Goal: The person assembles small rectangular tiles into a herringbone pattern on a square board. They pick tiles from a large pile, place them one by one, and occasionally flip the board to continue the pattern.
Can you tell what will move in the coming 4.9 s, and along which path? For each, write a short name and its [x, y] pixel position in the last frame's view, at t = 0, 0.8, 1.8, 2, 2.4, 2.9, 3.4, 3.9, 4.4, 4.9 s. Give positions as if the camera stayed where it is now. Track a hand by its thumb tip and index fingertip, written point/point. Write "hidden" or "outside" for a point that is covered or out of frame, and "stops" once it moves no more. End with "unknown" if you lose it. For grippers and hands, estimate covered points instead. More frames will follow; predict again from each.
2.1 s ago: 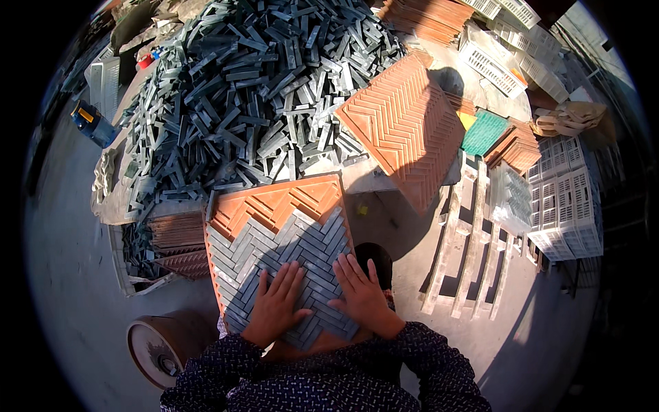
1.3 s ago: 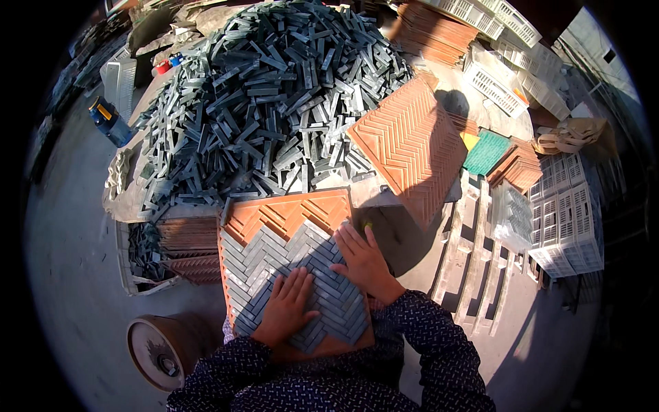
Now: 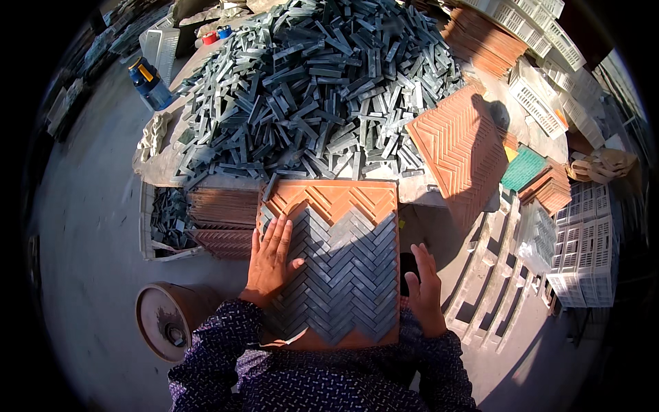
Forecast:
orange board filled with grey herringbone tiles: [328, 264] [328, 264] [328, 264] [328, 264] [328, 264] [327, 262] [327, 261] [334, 265] [273, 239] [226, 298]
left hand: [303, 260]/[288, 223] [315, 345]/[323, 316] [322, 349]/[332, 315] [323, 344]/[333, 309] [318, 319]/[319, 279] [269, 194]/[262, 189] [244, 223]/[247, 218] [282, 253]/[281, 254] [205, 202]/[209, 208] [177, 274]/[180, 282]
right hand: [405, 272]/[414, 248] [397, 292]/[401, 272] [376, 357]/[378, 325] [377, 349]/[384, 315] [380, 318]/[396, 285] [398, 280]/[399, 264] [411, 264]/[391, 256] [416, 265]/[396, 252] [336, 272]/[320, 270] [269, 329]/[271, 339]

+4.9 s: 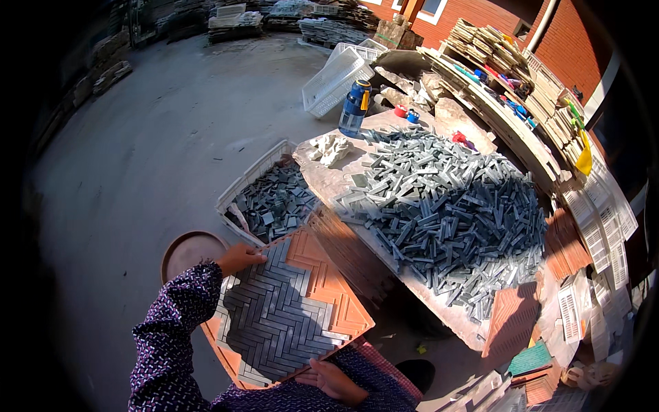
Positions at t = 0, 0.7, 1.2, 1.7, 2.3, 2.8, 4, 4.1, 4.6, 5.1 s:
orange board filled with grey herringbone tiles: [285, 308] [301, 318] [303, 317] [250, 289] [201, 281] [203, 278] [190, 273] [199, 267] stops
empty orange herringbone-grooved board: [512, 320] [512, 320] [512, 320] [512, 320] [512, 320] [512, 320] [512, 320] [512, 320] [510, 321] [499, 334]
left hand: [265, 258]/[256, 263] [302, 263]/[292, 264] [235, 331]/[255, 332] [194, 322]/[209, 314] [164, 317]/[178, 305] [165, 311]/[179, 311] [158, 305]/[153, 302] [171, 288]/[165, 281] [276, 291]/[278, 291] [349, 339]/[354, 335]
right hand: [310, 356]/[296, 363] [381, 318]/[379, 327] [384, 317]/[382, 326] [405, 312]/[398, 311] [412, 337]/[406, 339] [405, 342]/[400, 345] [405, 346]/[397, 345] [420, 344]/[410, 342] [482, 355]/[473, 343] [455, 392]/[462, 381]

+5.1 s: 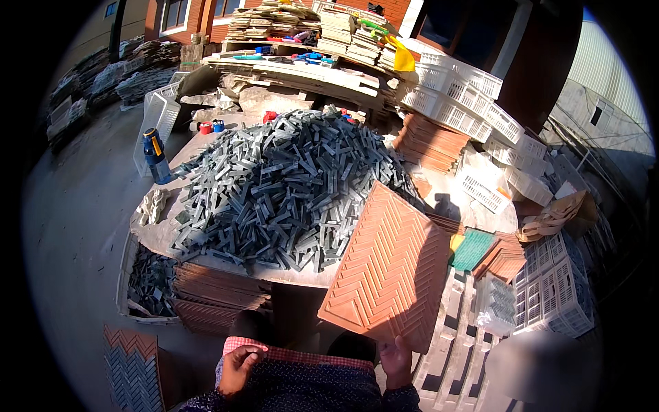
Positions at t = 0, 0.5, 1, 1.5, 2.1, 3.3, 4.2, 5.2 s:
empty orange herringbone-grooved board: [389, 268] [306, 353] [300, 346] [301, 344] [303, 344] [297, 337] stops
handful of small grey tiles: hidden hidden hidden hidden hidden [295, 230] [288, 247] [297, 294]
left hand: [253, 355]/[258, 350] [248, 376]/[250, 368] [249, 376]/[253, 369] [252, 375]/[256, 369] [251, 372]/[256, 366] [279, 231]/[261, 210] [278, 242]/[265, 221] [292, 308]/[298, 288]
right hand: [398, 339]/[397, 325] [360, 406]/[351, 394] [375, 406]/[361, 400] [377, 405]/[363, 400] [375, 404]/[360, 398] [313, 211]/[333, 193] [287, 239]/[300, 217] [301, 295]/[305, 284]

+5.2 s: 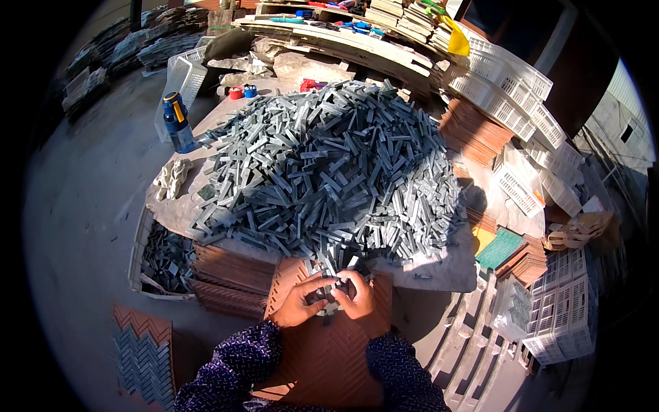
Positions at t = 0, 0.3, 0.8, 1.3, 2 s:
handful of small grey tiles: [329, 288] [333, 300] [329, 312] stops
left hand: [324, 304]/[333, 284] [319, 344]/[324, 337] [328, 272]/[329, 252] [301, 315]/[314, 296] [280, 351]/[280, 337]
right hand: [335, 291]/[340, 278] [339, 345]/[341, 332] [334, 268]/[339, 244] [367, 319]/[366, 305] [361, 359]/[368, 347]

